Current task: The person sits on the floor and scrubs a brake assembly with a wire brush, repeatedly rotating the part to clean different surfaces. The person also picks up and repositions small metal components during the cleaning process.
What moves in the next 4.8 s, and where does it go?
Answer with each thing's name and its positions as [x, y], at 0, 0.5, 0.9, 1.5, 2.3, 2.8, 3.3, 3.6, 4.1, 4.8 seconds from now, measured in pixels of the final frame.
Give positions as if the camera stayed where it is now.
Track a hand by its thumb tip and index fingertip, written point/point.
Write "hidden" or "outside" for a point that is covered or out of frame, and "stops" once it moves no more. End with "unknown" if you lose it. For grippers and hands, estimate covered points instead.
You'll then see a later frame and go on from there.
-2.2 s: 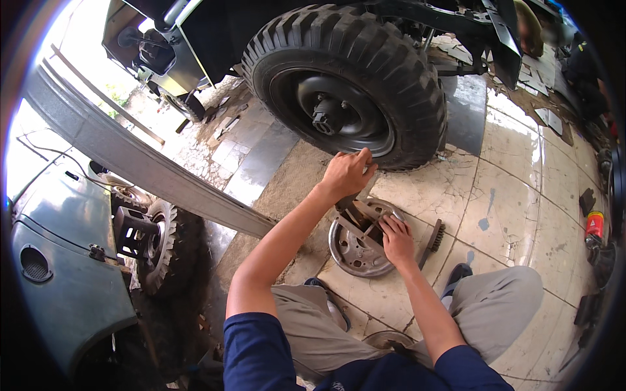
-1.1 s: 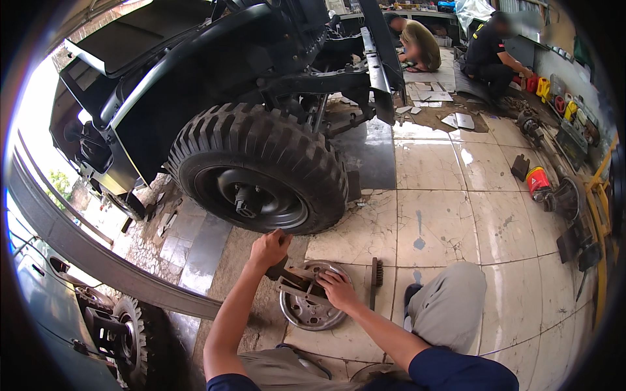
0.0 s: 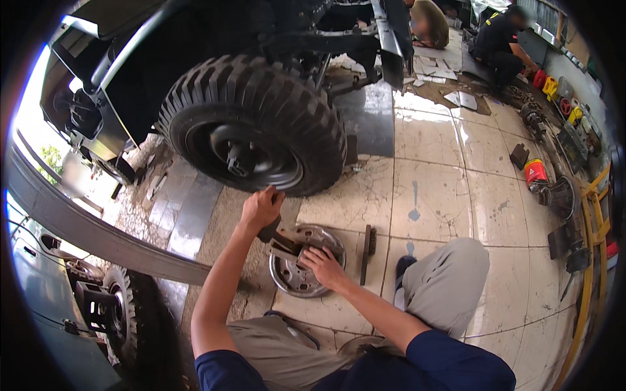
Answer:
left hand: [283, 194]/[276, 195] [287, 192]/[283, 195] [286, 201]/[284, 206] [281, 203]/[279, 202] [279, 202]/[277, 211] stops
right hand: [315, 268]/[303, 257] [313, 269]/[298, 259] [313, 272]/[299, 260] [310, 271]/[296, 261] [308, 273]/[295, 261] [309, 273]/[296, 260] [309, 262]/[299, 251] [312, 254]/[304, 245] [312, 256]/[302, 247] [315, 258]/[305, 248]

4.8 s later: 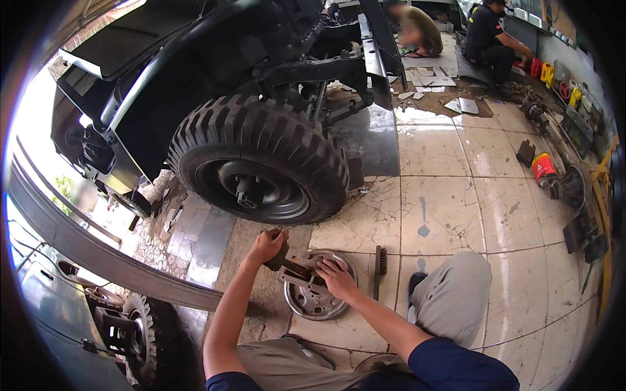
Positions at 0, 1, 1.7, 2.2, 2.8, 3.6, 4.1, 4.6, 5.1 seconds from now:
left hand: [286, 231]/[283, 237] [286, 228]/[284, 234] [294, 231]/[292, 230] [301, 231]/[295, 230] stops

